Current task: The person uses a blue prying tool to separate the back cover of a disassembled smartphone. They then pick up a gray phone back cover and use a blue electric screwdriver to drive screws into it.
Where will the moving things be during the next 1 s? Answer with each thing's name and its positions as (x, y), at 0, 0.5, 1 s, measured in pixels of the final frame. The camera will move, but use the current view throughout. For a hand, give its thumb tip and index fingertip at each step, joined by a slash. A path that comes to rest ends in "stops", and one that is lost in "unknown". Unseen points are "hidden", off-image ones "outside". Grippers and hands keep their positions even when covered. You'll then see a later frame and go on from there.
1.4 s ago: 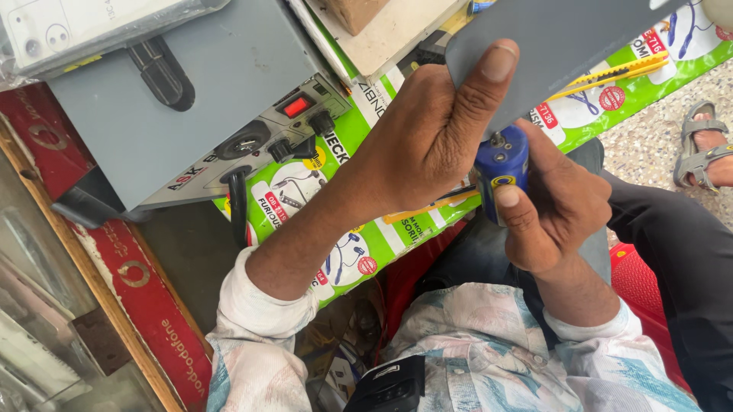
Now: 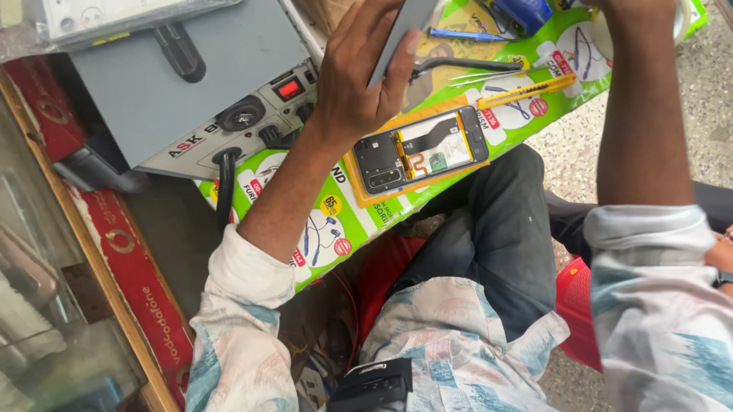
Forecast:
gray phone back cover: (402, 34) (486, 64) (489, 70)
left hand: (421, 27)/outside (469, 95)/(506, 14) (435, 84)/(501, 8)

